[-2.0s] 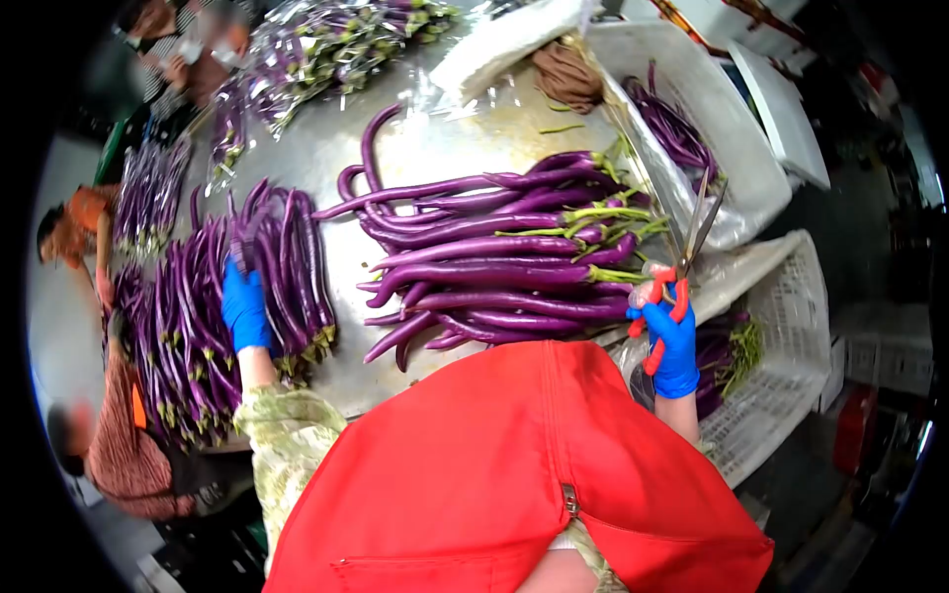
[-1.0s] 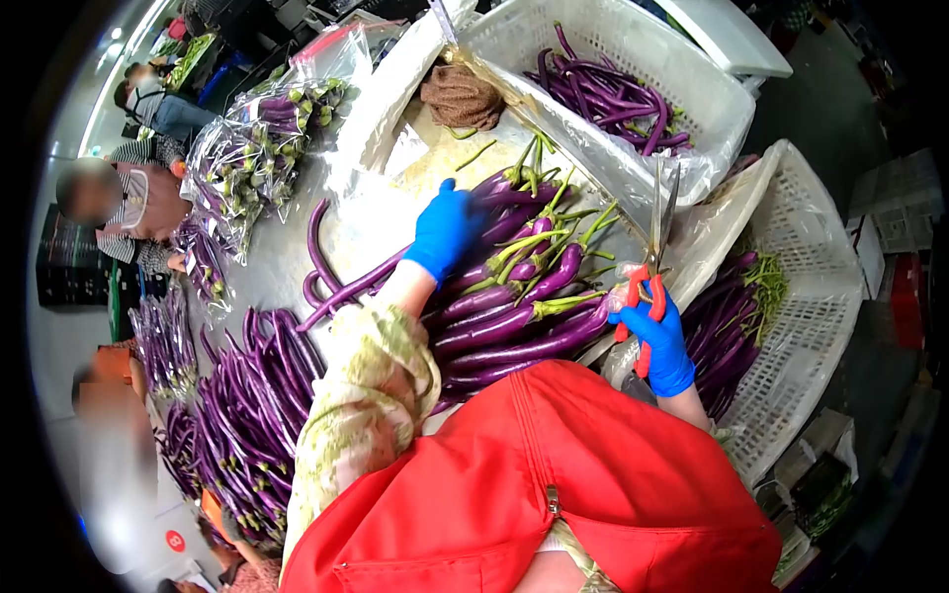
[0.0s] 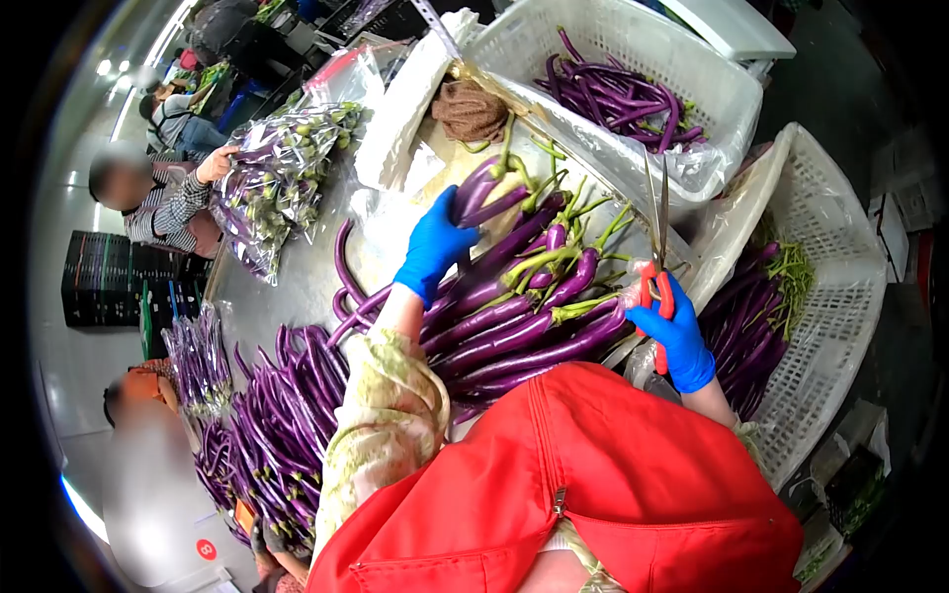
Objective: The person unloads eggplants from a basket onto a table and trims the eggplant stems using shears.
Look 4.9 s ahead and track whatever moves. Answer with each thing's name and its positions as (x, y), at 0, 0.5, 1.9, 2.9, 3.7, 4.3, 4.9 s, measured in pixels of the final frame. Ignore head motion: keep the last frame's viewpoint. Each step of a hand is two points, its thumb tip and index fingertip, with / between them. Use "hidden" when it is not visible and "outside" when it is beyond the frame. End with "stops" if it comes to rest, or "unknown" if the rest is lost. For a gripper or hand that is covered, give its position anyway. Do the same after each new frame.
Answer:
red-handled shears: (658, 267) (582, 291) (547, 289) (565, 283) (595, 233) (596, 254) (704, 261)
bunch of long purple eggplants: (461, 215) (321, 258) (407, 354) (419, 368) (303, 400) (315, 392) (315, 392)
left hand: (478, 232)/(454, 189) (323, 314)/(266, 249) (404, 394)/(390, 333) (426, 393)/(394, 330) (283, 424)/(274, 406) (295, 407)/(284, 404) (394, 406)/(350, 362)
right hand: (634, 312)/(638, 266) (576, 347)/(577, 284) (573, 302)/(557, 272) (576, 316)/(564, 274) (587, 289)/(579, 240) (586, 303)/(583, 257) (674, 295)/(686, 247)

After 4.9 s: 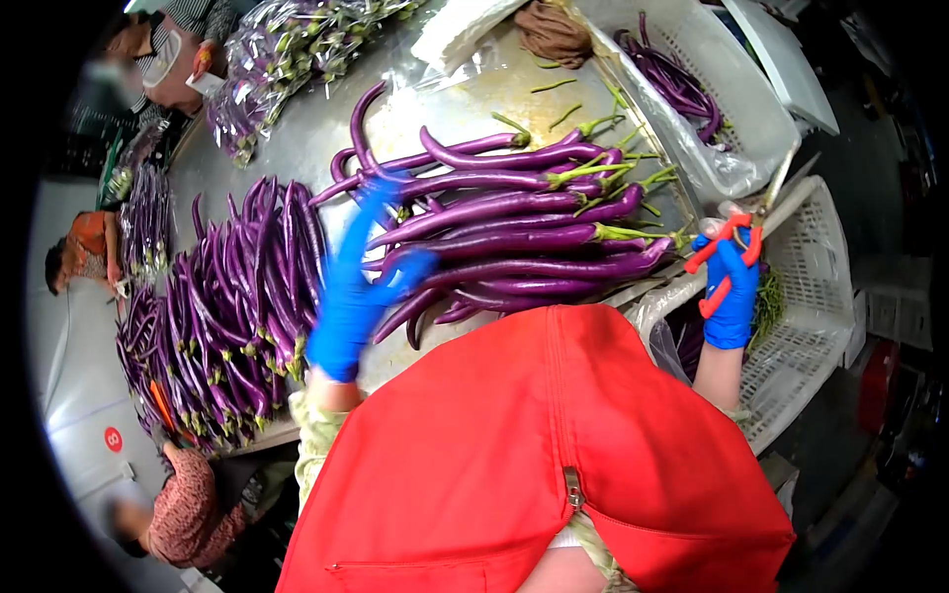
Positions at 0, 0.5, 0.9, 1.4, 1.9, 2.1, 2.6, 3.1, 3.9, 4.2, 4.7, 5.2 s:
red-handled shears: (753, 222) (750, 245) (731, 227) (729, 230) (721, 235) (678, 254) (664, 217) (652, 222) (628, 173) (645, 182) (661, 184) (656, 191)
bunch of long purple eggplants: (497, 222) (476, 221) (492, 218) (452, 213) (457, 185) (426, 144) (464, 170) (469, 165) (481, 191) (477, 170) (499, 202) (165, 315)
left hand: (420, 256)/(391, 184) (474, 250)/(484, 215) (519, 229)/(540, 199) (477, 220)/(481, 185) (494, 203)/(496, 158) (478, 159)/(472, 115) (512, 199)/(504, 135) (515, 197)/(505, 138) (525, 227)/(523, 158) (521, 205)/(507, 140) (529, 231)/(524, 162) (139, 325)/(149, 333)
right hand: (725, 239)/(736, 209) (719, 265)/(726, 237) (703, 253)/(709, 220) (702, 253)/(706, 224) (689, 271)/(696, 235) (666, 292)/(674, 243) (662, 266)/(666, 213) (657, 267)/(657, 224) (625, 229)/(613, 181) (637, 241)/(631, 184) (662, 227)/(665, 179) (641, 238)/(640, 190)

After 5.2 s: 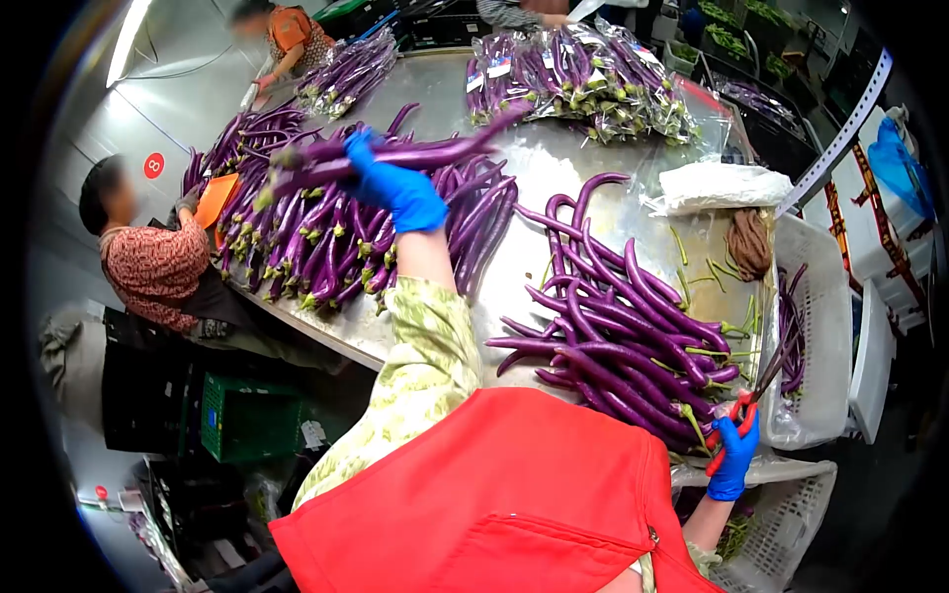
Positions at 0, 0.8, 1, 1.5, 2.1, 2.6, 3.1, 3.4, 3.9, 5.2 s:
red-handled shears: (750, 397) (765, 420) (761, 428) (758, 432) (757, 433) (757, 435) (741, 402) (738, 393) (749, 402) (752, 412)
bunch of long purple eggplants: (383, 157) (520, 224) (520, 224) (520, 224) hidden hidden hidden hidden hidden hidden
bunch of long purple eggplants: hidden (686, 307) (680, 302) (649, 274) (693, 297) (677, 308) (672, 283) (664, 312) (628, 174) (460, 220)
left hand: (357, 135)/(343, 148) (632, 251)/(640, 231) (685, 333)/(700, 312) (645, 280)/(647, 274) (694, 313)/(691, 302) (685, 327)/(683, 318) (671, 314)/(689, 301) (666, 339)/(682, 330) (631, 196)/(638, 174) (553, 225)/(560, 228)
right hand: (723, 419)/(741, 391) (735, 433)/(753, 412) (733, 436)/(753, 415) (732, 439)/(751, 421) (731, 440)/(748, 422) (734, 442)/(749, 425) (719, 431)/(743, 397) (719, 421)/(739, 389) (723, 420)/(739, 398) (723, 426)/(740, 403)

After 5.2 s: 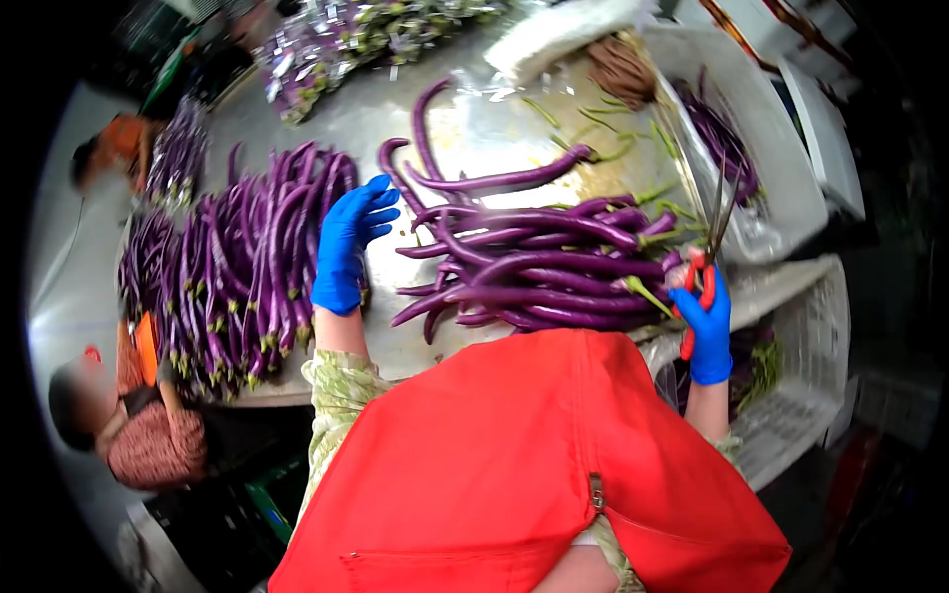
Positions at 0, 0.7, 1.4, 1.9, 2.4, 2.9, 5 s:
red-handled shears: (707, 259) (737, 302) (721, 294) (736, 305) (708, 245) (691, 243) (706, 249)
bunch of long purple eggplants: (534, 222) (571, 209) (583, 224) (551, 187) (544, 178) (553, 216) (272, 244)
left hand: (368, 188)/(384, 182) (588, 212)/(578, 195) (596, 240)/(581, 223) (570, 213)/(584, 176) (544, 217)/(564, 173) (558, 259)/(579, 221) (238, 239)/(257, 224)
right hand: (679, 291)/(689, 254) (706, 324)/(723, 291) (697, 318)/(711, 289) (705, 328)/(722, 293) (691, 284)/(708, 238) (684, 275)/(693, 242) (683, 279)/(687, 244)

